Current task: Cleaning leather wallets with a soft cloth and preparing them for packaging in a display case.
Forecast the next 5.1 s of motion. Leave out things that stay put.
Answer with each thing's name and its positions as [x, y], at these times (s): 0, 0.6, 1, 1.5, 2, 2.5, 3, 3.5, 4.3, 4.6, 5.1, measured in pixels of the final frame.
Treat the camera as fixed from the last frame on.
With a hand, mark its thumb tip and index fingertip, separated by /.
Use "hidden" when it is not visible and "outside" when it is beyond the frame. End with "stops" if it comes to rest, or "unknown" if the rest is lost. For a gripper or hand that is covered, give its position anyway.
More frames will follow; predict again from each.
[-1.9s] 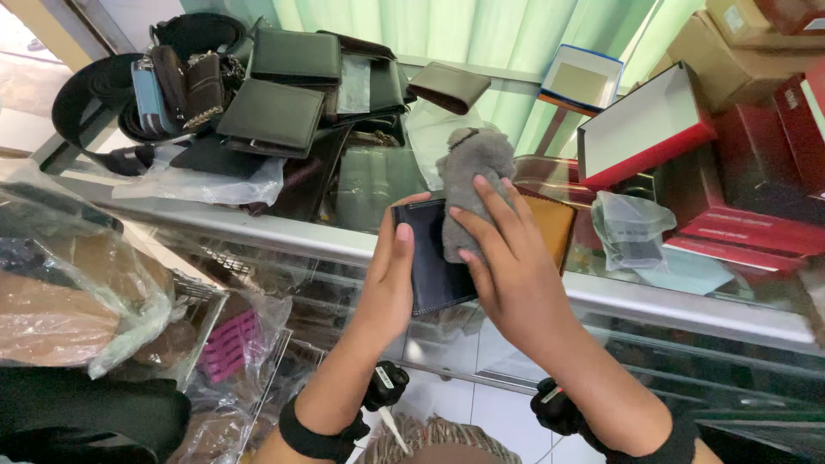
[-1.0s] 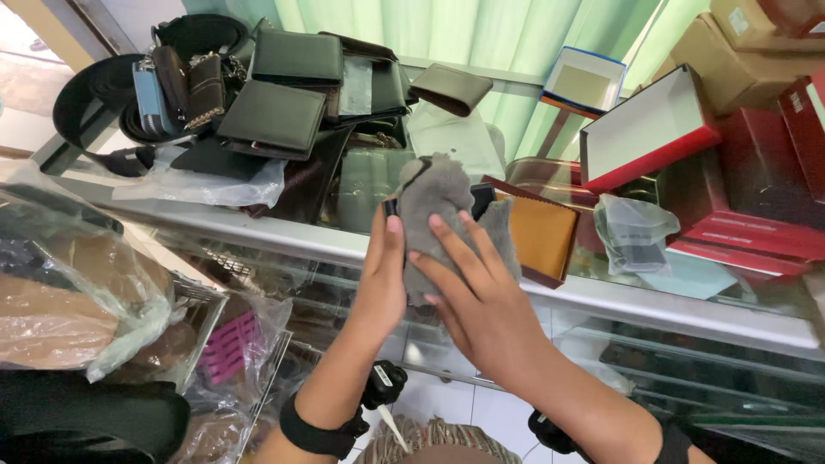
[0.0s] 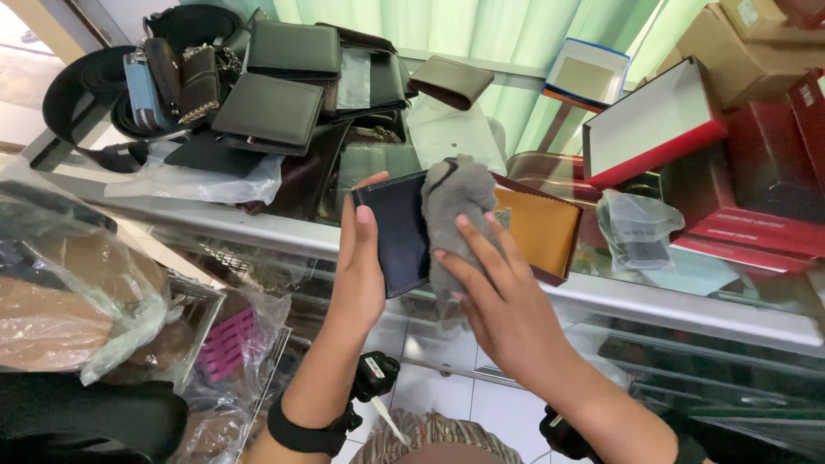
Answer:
dark navy leather wallet: [412, 233] [428, 235] [452, 248] [438, 241] [436, 239] [453, 247] [448, 253] [415, 237] [437, 245] [455, 237] [436, 264]
gray soft cloth: [460, 229] [447, 236] [465, 203] [478, 218] [451, 235] [460, 203] [484, 199] [464, 224] [497, 209] [537, 260] [452, 254]
left hand: [359, 205]/[386, 175] [370, 209]/[396, 180] [404, 221]/[414, 192] [386, 216]/[412, 190] [385, 217]/[409, 191] [412, 221]/[424, 196] [398, 222]/[426, 198] [358, 212]/[389, 181] [377, 225]/[403, 193] [390, 221]/[410, 197] [413, 275]/[425, 194]
right hand: [460, 299]/[440, 252] [438, 311]/[416, 266] [451, 271]/[437, 224] [472, 280]/[458, 240] [444, 307]/[421, 266] [445, 274]/[435, 226] [476, 263]/[464, 219] [462, 290]/[445, 250] [484, 267]/[482, 226] [501, 261]/[526, 205] [429, 353]/[435, 270]

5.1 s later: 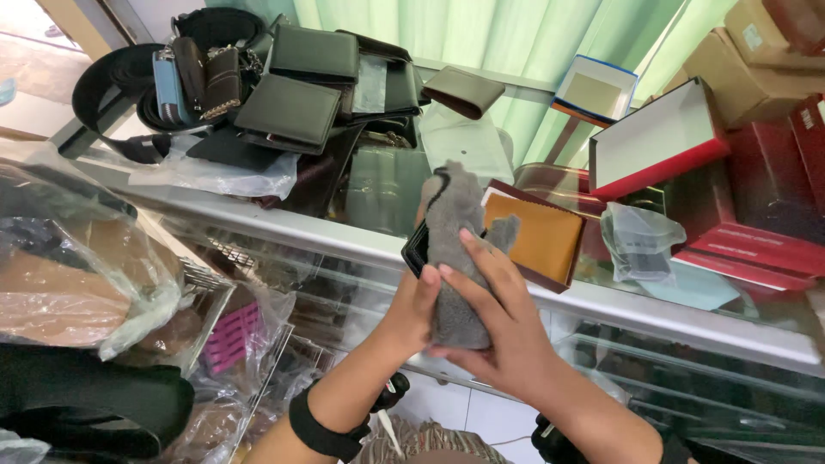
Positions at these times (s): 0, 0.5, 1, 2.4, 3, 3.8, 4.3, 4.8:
dark navy leather wallet: [445, 264] [454, 284] [443, 266] [445, 269] [437, 261] [433, 263] [434, 261] [451, 271]
gray soft cloth: [462, 255] [461, 240] [484, 221] [483, 222] [477, 236] [473, 232] [455, 256] [469, 228]
left hand: [424, 272]/[437, 196] [405, 252]/[460, 240] [386, 236]/[448, 217] [393, 228]/[453, 213] [378, 221]/[442, 207] [378, 221]/[440, 216] [375, 222]/[437, 220] [397, 233]/[453, 230]
right hand: [433, 351]/[444, 269] [437, 318]/[431, 257] [459, 289]/[458, 234] [462, 285]/[462, 230] [457, 302]/[458, 247] [449, 300]/[450, 245] [433, 337]/[422, 282] [442, 295]/[438, 239]

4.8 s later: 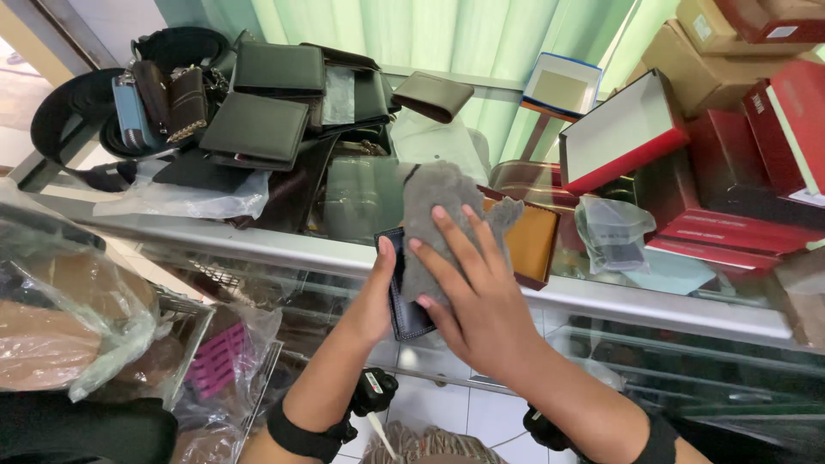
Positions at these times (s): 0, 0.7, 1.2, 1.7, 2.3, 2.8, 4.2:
dark navy leather wallet: [433, 275] [439, 277] [408, 264] [419, 277] [433, 279] [424, 280] [409, 269]
gray soft cloth: [446, 232] [453, 231] [450, 241] [426, 258] [439, 245] [457, 237] [454, 237]
left hand: [376, 240]/[433, 232] [381, 240]/[433, 223] [347, 233]/[413, 217] [362, 238]/[422, 232] [376, 245]/[423, 238] [366, 243]/[430, 221] [348, 231]/[416, 209]
right hand: [423, 301]/[415, 245] [432, 294]/[428, 237] [437, 310]/[429, 260] [413, 337]/[396, 288] [413, 313]/[403, 258] [444, 302]/[434, 250] [441, 306]/[433, 254]

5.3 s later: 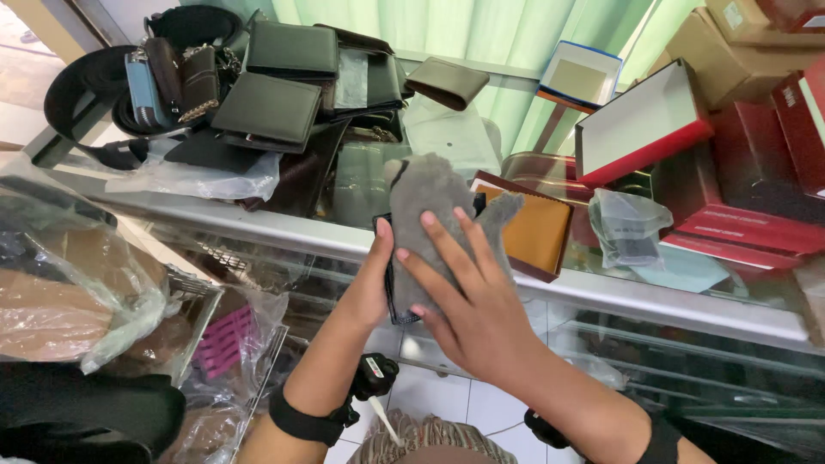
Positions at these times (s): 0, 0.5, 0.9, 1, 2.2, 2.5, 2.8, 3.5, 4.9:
dark navy leather wallet: [432, 260] [416, 264] [417, 259] [405, 251] [431, 272] [414, 254] [413, 261] [404, 255] [442, 276]
gray soft cloth: [438, 235] [459, 219] [428, 245] [435, 244] [456, 216] [424, 254] [461, 218] [460, 230] [475, 237]
left hand: [375, 221]/[430, 214] [357, 227]/[426, 202] [363, 221]/[423, 215] [345, 214]/[410, 201] [375, 237]/[434, 212] [355, 225]/[421, 219] [356, 233]/[424, 199] [351, 227]/[415, 196] [388, 217]/[425, 223]
right hand: [415, 308]/[403, 253] [444, 291]/[434, 235] [415, 327]/[396, 274] [425, 324]/[405, 273] [437, 284]/[430, 228] [412, 343]/[389, 292] [448, 290]/[437, 240] [450, 300]/[438, 250] [469, 312]/[460, 258]

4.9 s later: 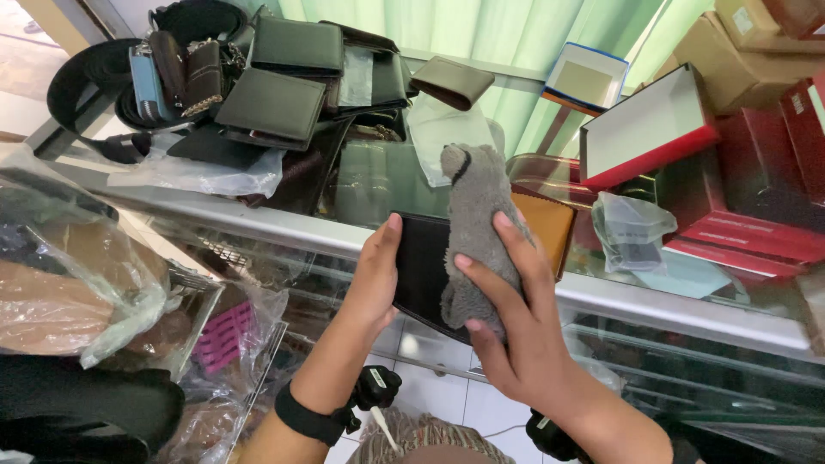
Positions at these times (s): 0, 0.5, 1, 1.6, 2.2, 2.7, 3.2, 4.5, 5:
dark navy leather wallet: [445, 277] [422, 268] [421, 271] [433, 277] hidden hidden [434, 280] [425, 273] [435, 289]
gray soft cloth: [481, 238] [458, 264] [430, 274] [440, 254] [422, 278] [427, 273] [441, 267] [436, 274] [449, 262]
left hand: [393, 217]/[429, 224] [368, 209]/[408, 215] [366, 203]/[418, 207] [385, 211]/[432, 219] [404, 219]/[427, 211] [397, 220]/[427, 218] [379, 213]/[425, 215] [374, 201]/[423, 211] [388, 217]/[431, 229]
right hand: [473, 314]/[465, 259] [451, 350]/[439, 303] [428, 367]/[409, 316] [428, 342]/[417, 287] [412, 376]/[398, 319] [417, 370]/[402, 315] [424, 363]/[414, 304] [429, 368]/[414, 314] [440, 340]/[429, 289]

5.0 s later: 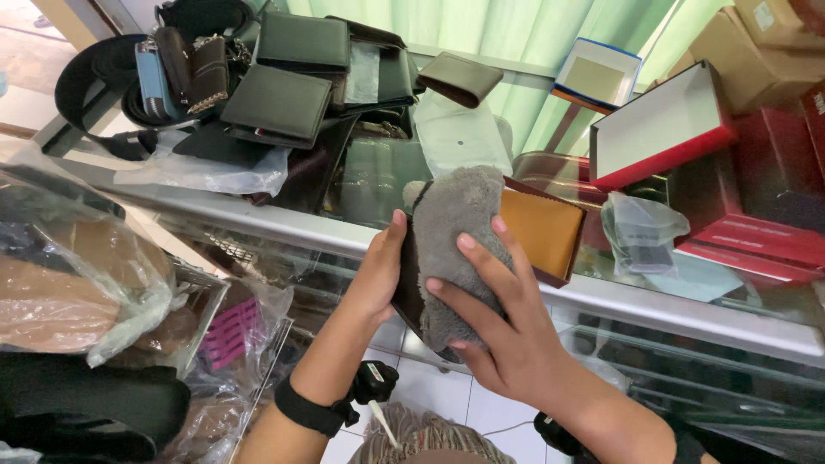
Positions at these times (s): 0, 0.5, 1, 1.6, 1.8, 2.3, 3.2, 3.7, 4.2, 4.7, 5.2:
dark navy leather wallet: [441, 284] [431, 273] [440, 286] [441, 277] [443, 282] [437, 273] [438, 274] [446, 259] [454, 252] stops
gray soft cloth: [458, 256] [441, 277] [460, 253] [463, 257] [473, 246] [461, 259] [465, 254] [491, 234] [472, 246] [460, 276] [460, 223]
left hand: [395, 209]/[438, 222] [381, 205]/[428, 220] [398, 212]/[440, 227] [402, 204]/[443, 219] [404, 206]/[444, 225] [398, 201]/[440, 216] [396, 202]/[437, 219] [410, 214]/[428, 213] [397, 216]/[454, 218] [461, 248]/[460, 211] [463, 257]/[438, 191]
right hand: [446, 336]/[436, 284] [438, 367]/[418, 318] [450, 327]/[438, 279] [457, 330]/[442, 285] [465, 313]/[452, 270] [451, 335]/[438, 290] [463, 324]/[447, 281] [478, 285]/[479, 233] [467, 322]/[443, 271] [445, 398]/[450, 308] [453, 291]/[442, 244]

